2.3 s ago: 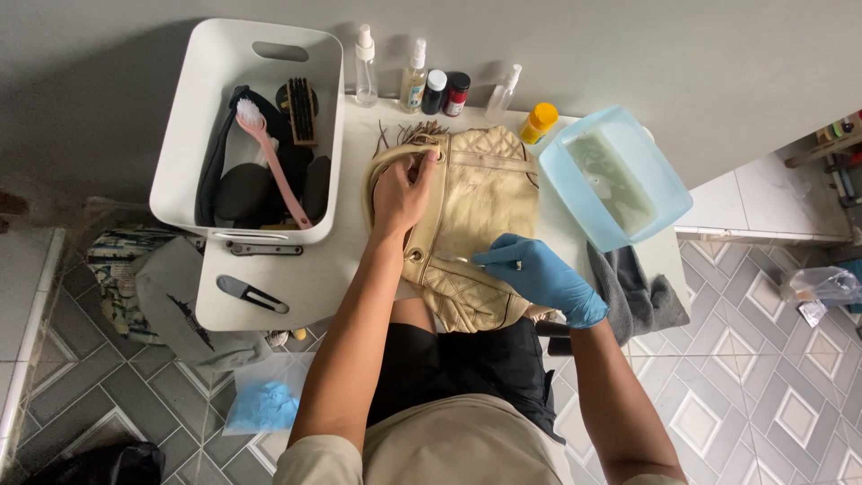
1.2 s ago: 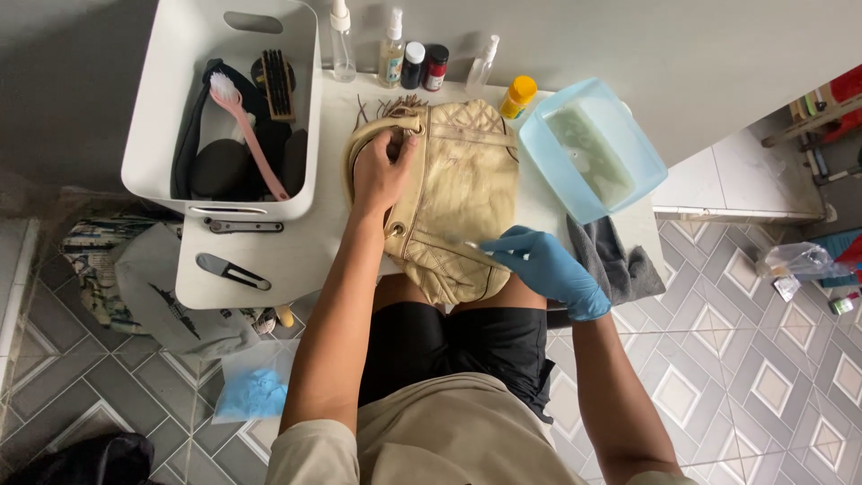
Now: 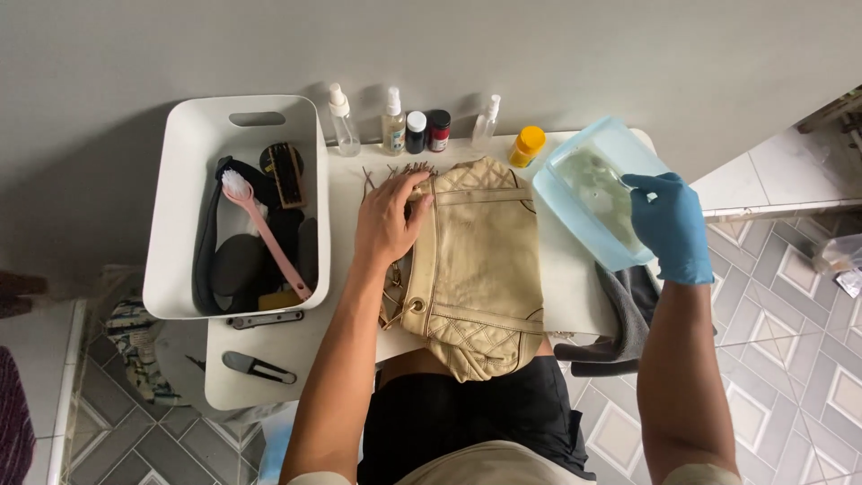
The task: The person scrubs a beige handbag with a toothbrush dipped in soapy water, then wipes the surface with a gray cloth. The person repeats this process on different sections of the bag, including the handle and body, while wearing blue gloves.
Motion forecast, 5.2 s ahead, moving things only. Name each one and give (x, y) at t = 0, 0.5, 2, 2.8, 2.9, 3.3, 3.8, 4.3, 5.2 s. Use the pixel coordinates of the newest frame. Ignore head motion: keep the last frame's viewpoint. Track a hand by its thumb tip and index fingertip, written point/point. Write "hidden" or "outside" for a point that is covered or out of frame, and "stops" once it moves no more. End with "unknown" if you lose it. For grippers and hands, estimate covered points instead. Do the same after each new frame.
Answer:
white toothbrush: (625, 183) (561, 226) (505, 253) (507, 257) (538, 232) (500, 269) (478, 258) (590, 203) (584, 221)
right hand: (635, 192)/(625, 178) (569, 235)/(560, 218) (523, 267)/(508, 257) (518, 268)/(509, 257) (549, 248)/(542, 234) (507, 276)/(496, 266) (488, 268)/(474, 255) (598, 219)/(591, 201) (600, 236)/(593, 219)

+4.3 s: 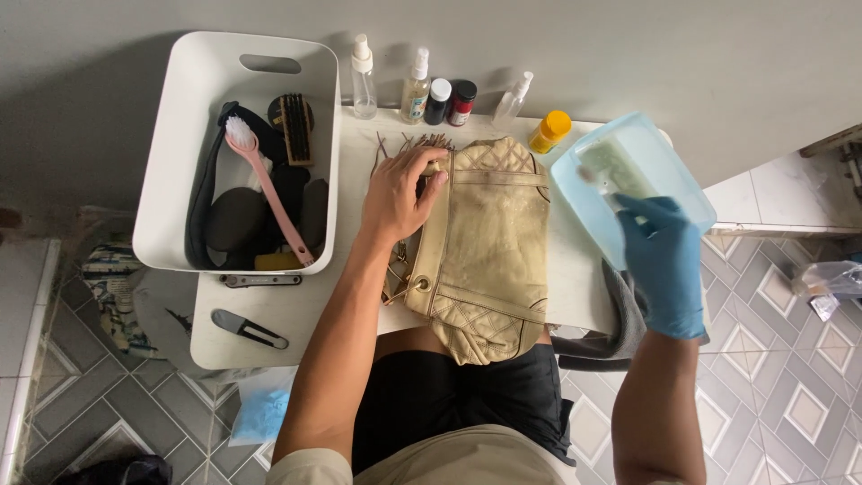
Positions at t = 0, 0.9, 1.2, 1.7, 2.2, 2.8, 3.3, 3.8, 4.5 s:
white toothbrush: (613, 198) (604, 216) (526, 289) (524, 292) (526, 296) (529, 287) (535, 294) stops
left hand: (443, 173)/(448, 154) (440, 174)/(445, 156) (443, 175)/(446, 154) (454, 156)/(448, 146) (440, 78)/(441, 90) (438, 99)/(458, 76) (437, 89)/(451, 87) (416, 133)/(415, 145) (428, 135)/(423, 122)
right hand: (619, 216)/(615, 196) (617, 234)/(613, 215) (542, 302)/(534, 292) (541, 303)/(531, 294) (544, 310)/(533, 301) (551, 302)/(537, 293) (552, 310)/(540, 298) (547, 306)/(532, 296) (542, 304)/(533, 296)

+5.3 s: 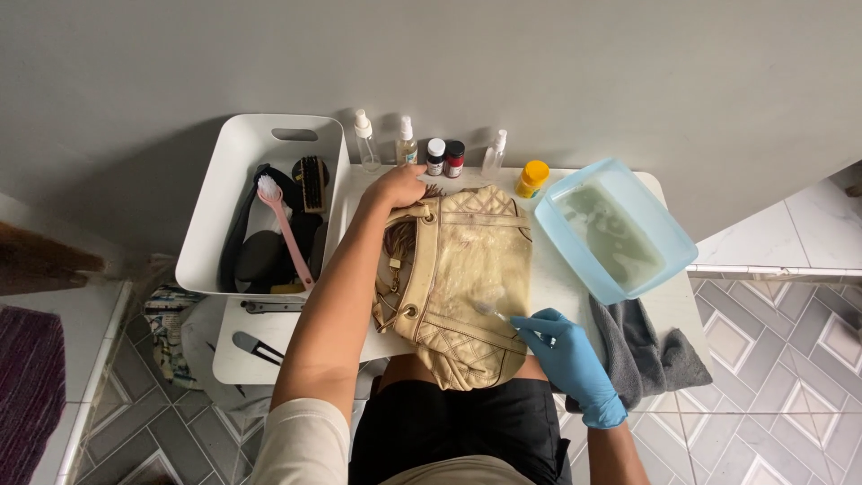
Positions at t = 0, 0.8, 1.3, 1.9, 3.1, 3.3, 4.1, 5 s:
white toothbrush: (508, 321) (507, 315) (499, 314) (517, 293) (503, 280) stops
tall clear pump bottle: (366, 141) (366, 141) (366, 141) (366, 141) (366, 141) (366, 141) (350, 138) (384, 140)
left hand: (414, 186)/(428, 167) (440, 182)/(429, 170) (544, 391)/(561, 395) (418, 315)/(431, 302) (404, 211)/(384, 180) (407, 188)/(401, 164) (403, 178)/(366, 154) (406, 174)/(373, 148)
right hand: (520, 333)/(511, 323) (525, 327)/(516, 315) (514, 320)/(503, 313) (532, 305)/(529, 299) (511, 291)/(509, 283) stops

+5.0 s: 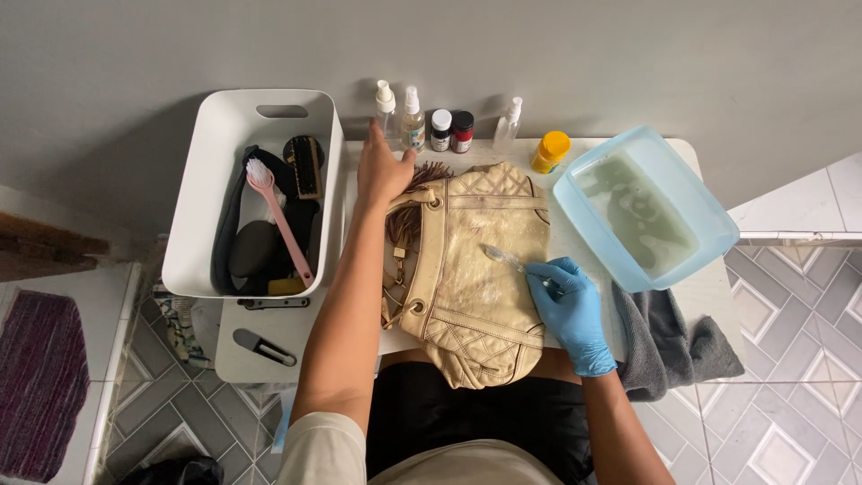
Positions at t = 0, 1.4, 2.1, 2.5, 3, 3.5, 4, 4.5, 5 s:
white toothbrush: (519, 267) (520, 265) (522, 264) (522, 263) (519, 263) (519, 264) (544, 283) (480, 276) (482, 275)
small clear spray bottle: (508, 125) hidden (497, 118) (500, 117) (496, 117) (468, 124) stops
left hand: (411, 151)/(373, 121) (503, 107)/(514, 117) (501, 109)/(486, 90) (505, 108)/(491, 101) (502, 106)/(491, 99) (733, 354)/(788, 357) (521, 289)/(533, 276) (441, 188)/(438, 180) (436, 185)/(434, 180)
right hand: (529, 280)/(527, 270) (531, 276)/(527, 267) (533, 277)/(528, 267) (534, 276)/(528, 267) (531, 276)/(527, 267) (530, 279)/(526, 272) (538, 280)/(535, 274) (514, 246)/(510, 231) (477, 152)/(469, 128)

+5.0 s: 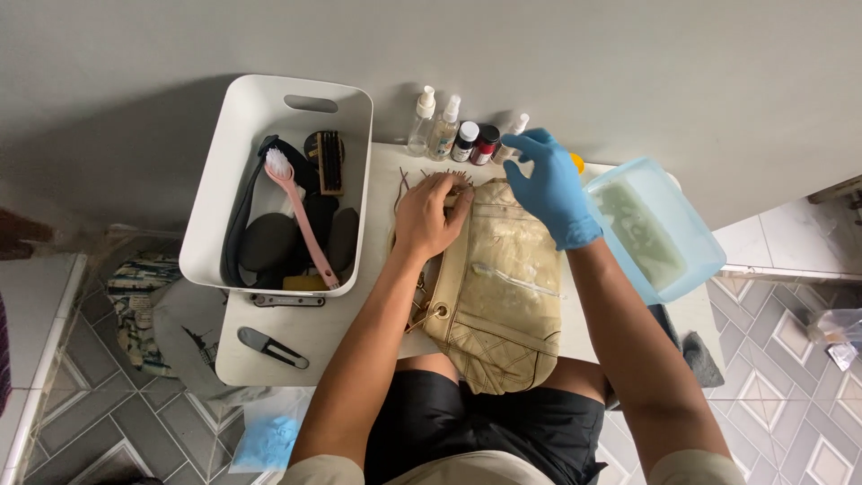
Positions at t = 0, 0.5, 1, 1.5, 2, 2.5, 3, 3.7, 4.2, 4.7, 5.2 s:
white toothbrush: (516, 280) (516, 280) (516, 280) (516, 280) (516, 280) (516, 280) (516, 280) (516, 280) (516, 280) (517, 283) (666, 210)
small clear spray bottle: (512, 136) (512, 136) (512, 136) (521, 139) (514, 117) (466, 136) stops
right hand: (507, 164)/(501, 140) (463, 145)/(464, 128) (480, 142)/(481, 131) (544, 114)/(539, 103) (546, 91)/(536, 93) (488, 111)/(498, 121) (479, 115)/(476, 117) (469, 131)/(479, 109) (499, 121)/(506, 97) (529, 298)/(527, 285) (671, 240)/(666, 211)

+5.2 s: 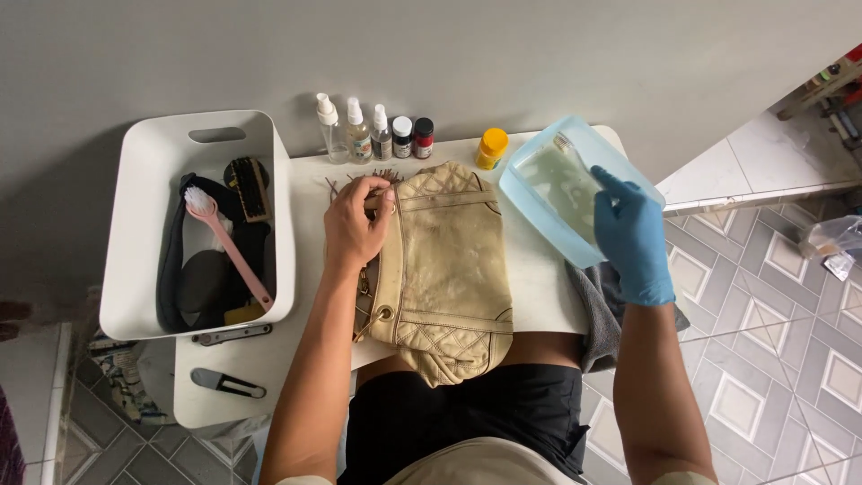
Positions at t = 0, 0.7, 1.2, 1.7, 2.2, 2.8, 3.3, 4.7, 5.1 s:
white toothbrush: (587, 168) (468, 258) (460, 281) (488, 235) (478, 276) (475, 285) (505, 306) (503, 253) (480, 262)
right hand: (603, 196)/(593, 169) (492, 268)/(479, 258) (480, 292)/(463, 283) (509, 252)/(500, 236) (500, 295)/(488, 276) (508, 300)/(486, 284) (535, 325)/(524, 314) (526, 276)/(514, 258) (502, 275)/(490, 260)

